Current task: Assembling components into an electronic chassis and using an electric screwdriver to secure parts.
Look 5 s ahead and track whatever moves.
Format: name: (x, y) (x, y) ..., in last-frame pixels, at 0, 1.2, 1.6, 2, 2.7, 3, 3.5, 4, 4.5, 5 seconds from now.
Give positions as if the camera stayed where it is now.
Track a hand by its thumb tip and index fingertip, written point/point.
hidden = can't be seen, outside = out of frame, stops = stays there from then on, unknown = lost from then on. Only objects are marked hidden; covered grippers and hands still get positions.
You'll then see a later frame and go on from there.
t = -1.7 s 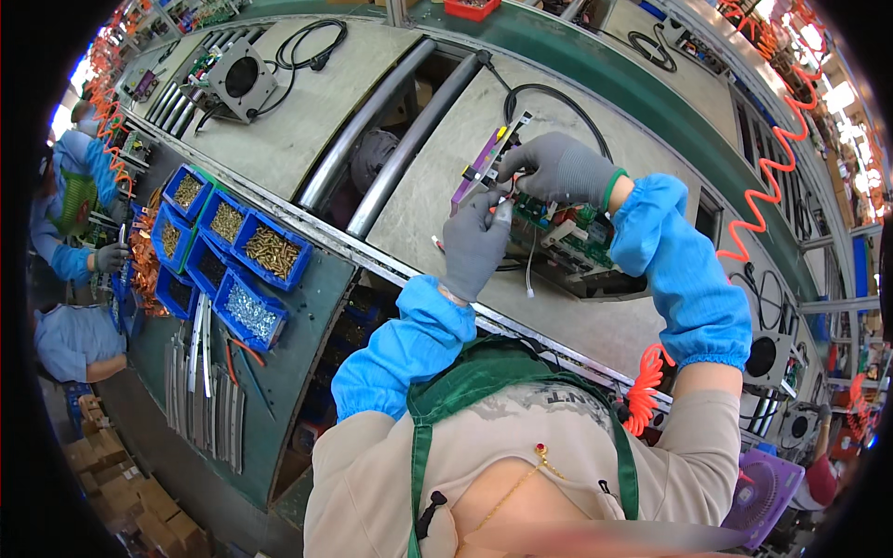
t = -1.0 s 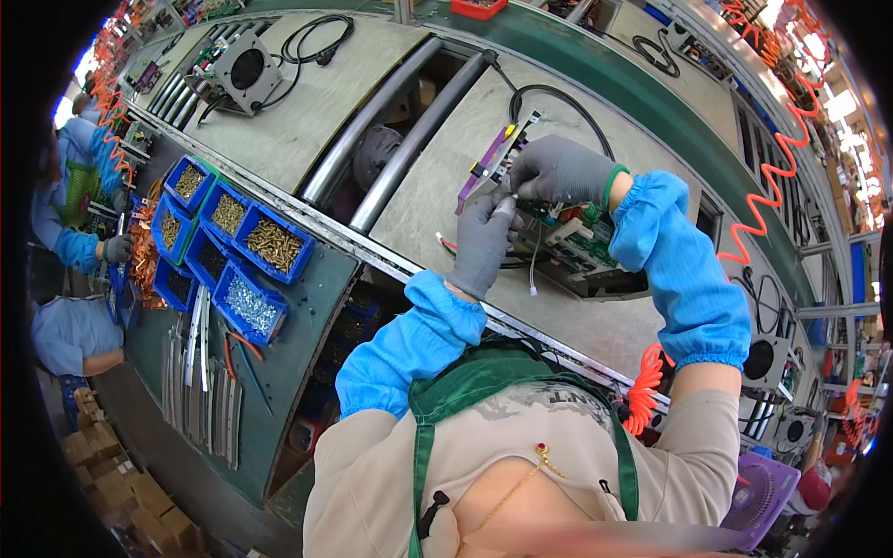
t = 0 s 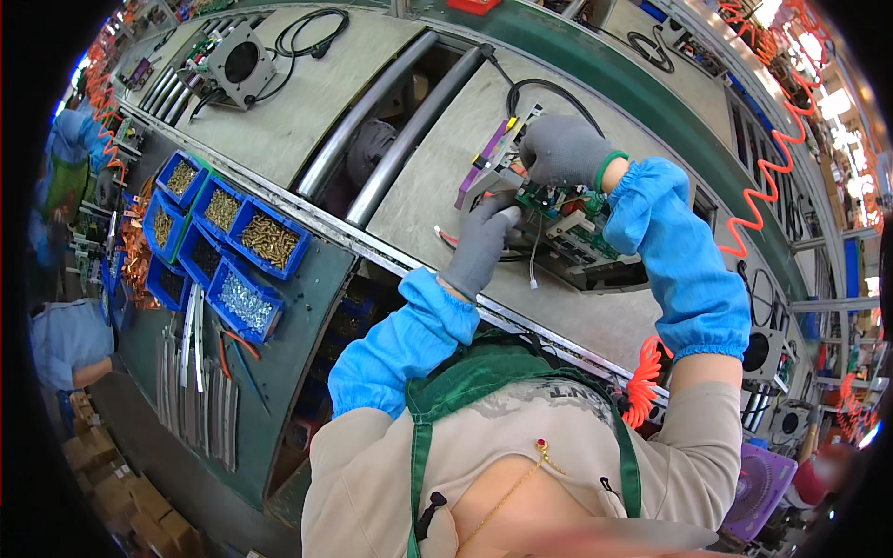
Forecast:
left hand: (509, 209)/(516, 199) (520, 216)/(532, 197) (519, 223)/(519, 220) (539, 214)/(544, 213) (523, 223)/(526, 212) (520, 218)/(525, 210) (511, 220)/(524, 225) (523, 230)/(536, 213) (520, 228)/(527, 222) (553, 226)/(558, 223)
right hand: (538, 172)/(534, 168) (536, 178)/(537, 172) (545, 182)/(530, 171) (551, 167)/(537, 148) (543, 210)/(535, 201) (540, 211)/(530, 199) (544, 188)/(538, 180) (536, 189)/(536, 180) (560, 171)/(551, 164) (553, 178)/(537, 170)

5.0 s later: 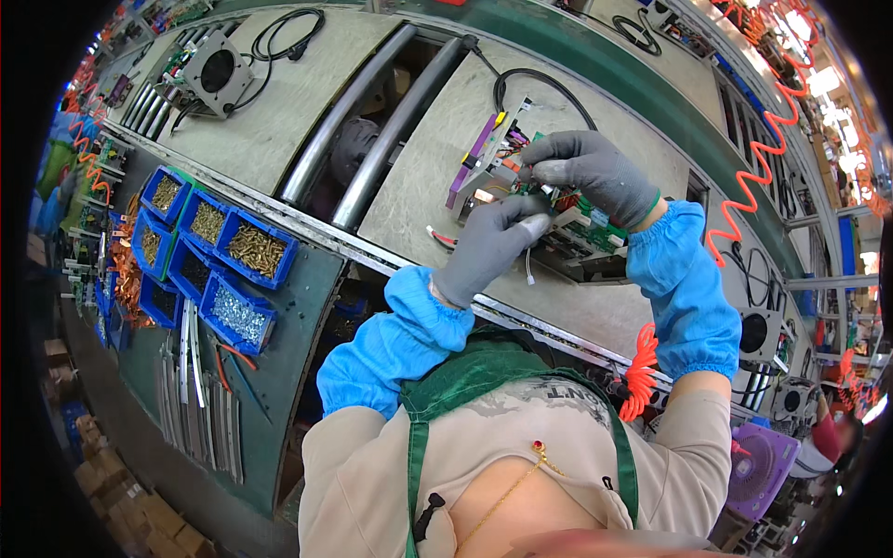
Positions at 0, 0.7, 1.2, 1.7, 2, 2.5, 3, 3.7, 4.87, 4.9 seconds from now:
thin white wire with connector: (529, 268) (529, 268) (529, 268) (529, 268) (529, 268) (529, 268) (529, 268) (529, 253) (501, 183) (502, 180)
left hand: (542, 220)/(547, 216) (541, 219)/(536, 207) (521, 203)/(504, 171) (524, 179)/(522, 169) (538, 199)/(531, 168) (518, 209)/(504, 171) (510, 201)/(525, 187) (521, 263)/(534, 244) (504, 202)/(509, 197) (506, 200)/(513, 195)
right hand: (540, 172)/(523, 163) (550, 195)/(549, 187) (533, 143)/(534, 134) (538, 165)/(541, 156) (543, 145)/(545, 133) (534, 153)/(539, 145) (538, 157)/(545, 151) (616, 184)/(619, 153) (562, 205)/(556, 176) (565, 195)/(557, 168)

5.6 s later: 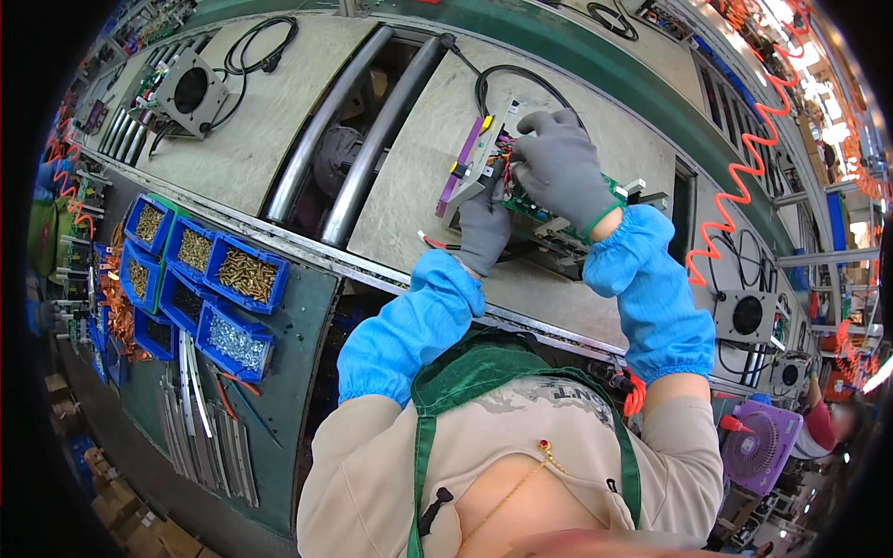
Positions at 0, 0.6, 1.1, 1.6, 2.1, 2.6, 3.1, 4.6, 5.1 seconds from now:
left hand: (499, 187)/(499, 168) (503, 217)/(498, 185) (510, 222)/(502, 196) (514, 210)/(519, 189) (517, 215)/(524, 189) (516, 218)/(524, 188) (515, 227)/(525, 191) (554, 204)/(548, 191) (524, 189)/(524, 180)
right hand: (526, 167)/(521, 154) (546, 155)/(526, 141) (538, 168)/(530, 163) (537, 166)/(531, 162) (538, 162)/(534, 155) (532, 164)/(538, 156) (536, 166)/(552, 124) (585, 199)/(590, 191) (581, 191)/(583, 185)

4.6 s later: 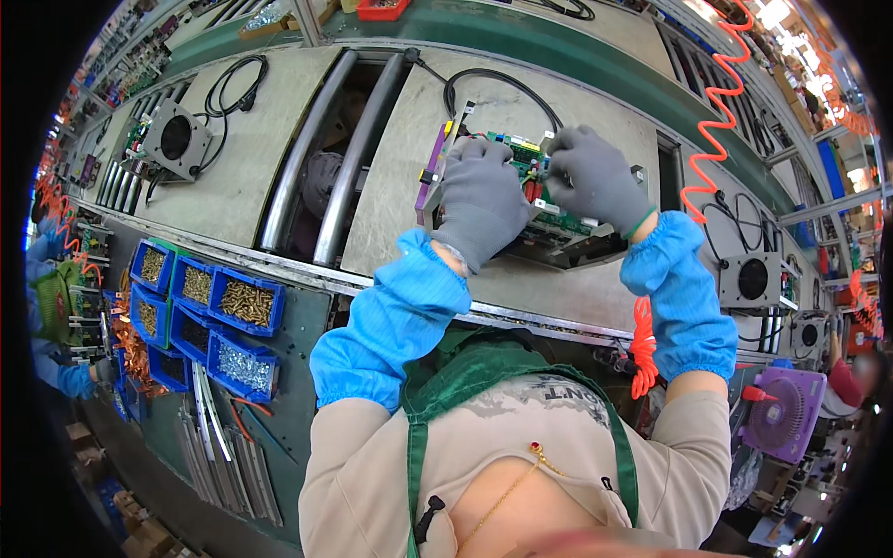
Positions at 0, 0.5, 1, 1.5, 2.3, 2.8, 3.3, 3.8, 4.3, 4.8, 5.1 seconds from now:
red and black cable with white connector: (408, 250) (408, 250) (408, 250) (438, 278) (488, 240) (522, 204) (526, 210) (530, 215) (539, 220) (547, 221) (550, 226)
left hand: (521, 194)/(513, 182) (488, 183)/(487, 175) (415, 287)/(413, 289) (433, 284)/(436, 264) (484, 237)/(480, 236) (493, 187)/(477, 147) (485, 170)/(483, 126) (496, 222)/(511, 215) (518, 216)/(523, 202) (535, 206)/(526, 202) (536, 214)/(528, 212)
right hand: (553, 183)/(557, 175) (547, 176)/(550, 171) (552, 207)/(555, 186) (473, 293)/(466, 263) (504, 256)/(499, 231) (522, 216)/(523, 208) (506, 193)/(508, 182) (529, 183)/(539, 183) (536, 187)/(545, 184) (546, 189)/(561, 191) (538, 193)/(551, 192)

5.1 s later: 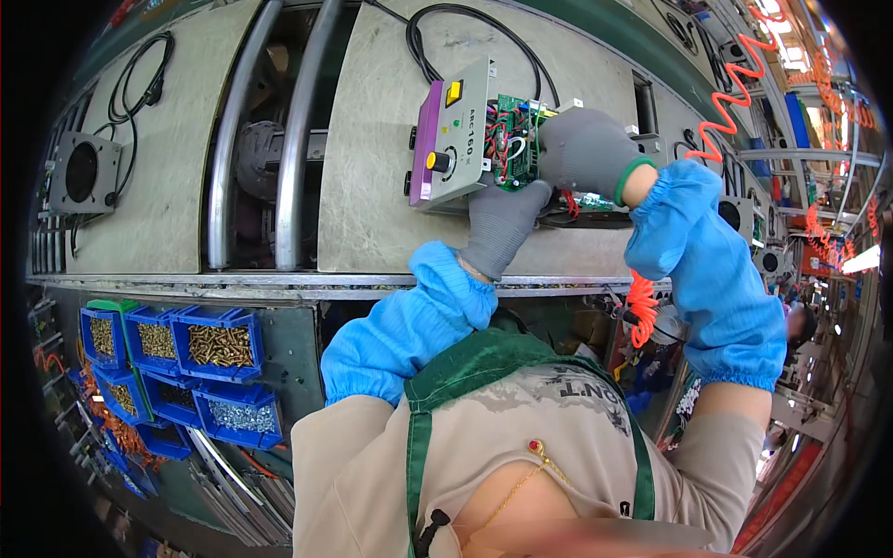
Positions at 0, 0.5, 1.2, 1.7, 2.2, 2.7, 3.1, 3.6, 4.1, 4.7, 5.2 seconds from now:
silver pneumatic screwdriver: hidden hidden hidden (575, 316) (525, 340) (489, 331) (477, 346) (455, 348) (464, 351) (475, 362) (456, 366)
red and black cable with white connector: (569, 202) (574, 202) (538, 174) stops
brass screw: hidden hidden hidden hidden hidden hidden hidden hidden (346, 299) (329, 307) (313, 314)
left hand: (546, 183)/(533, 180) (551, 184)/(539, 179) (526, 261)/(515, 239) (557, 332)/(557, 312) (478, 329)/(475, 302) (217, 327)/(209, 312) (200, 336)/(189, 327) (349, 299)/(350, 278) (328, 301)/(327, 283) (339, 313)/(337, 282) (213, 439)/(205, 431)
right hand: (550, 163)/(561, 158) (555, 164)/(565, 162) (596, 300)/(603, 284) (596, 334)/(596, 298) (558, 340)/(522, 342) (522, 342)/(488, 327) (514, 377)/(470, 327) (480, 391)/(440, 313) (490, 395)/(455, 319) (500, 403)/(460, 348) (500, 397)/(462, 365)

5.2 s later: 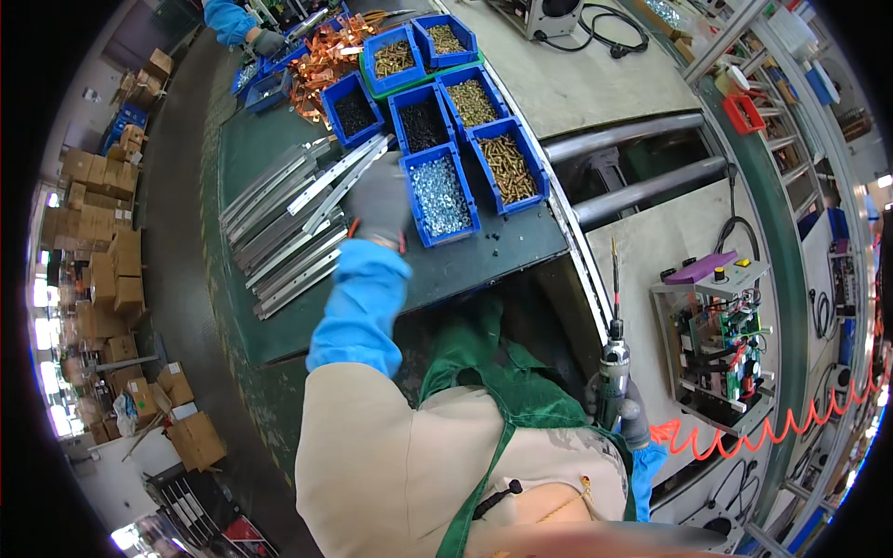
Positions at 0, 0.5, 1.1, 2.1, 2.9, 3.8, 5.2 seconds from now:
silver pneumatic screwdriver: (614, 368) (613, 366) (603, 342) (612, 392) (613, 492) (610, 485) (614, 468)
long metal support bar: (346, 184) (349, 177) (373, 138) (488, 177) (695, 308) (746, 367) (737, 363)
long metal support bar: (335, 173) (340, 169) (365, 139) (383, 151) stops
brass screw: (613, 247) (616, 251) (609, 221) (634, 294) (665, 409) (681, 416) (690, 393)
left hand: (403, 167)/(401, 158) (347, 185)/(344, 183) (365, 149)/(359, 141) (490, 185)/(490, 175) (663, 294)/(673, 281) (732, 355)/(742, 355) (729, 363)/(735, 365)
right hand: (629, 405)/(595, 380) (620, 396)/(598, 376) (613, 370)/(590, 352) (621, 409)/(602, 387) (603, 521)/(595, 490) (600, 517)/(591, 475) (609, 491)/(596, 456)

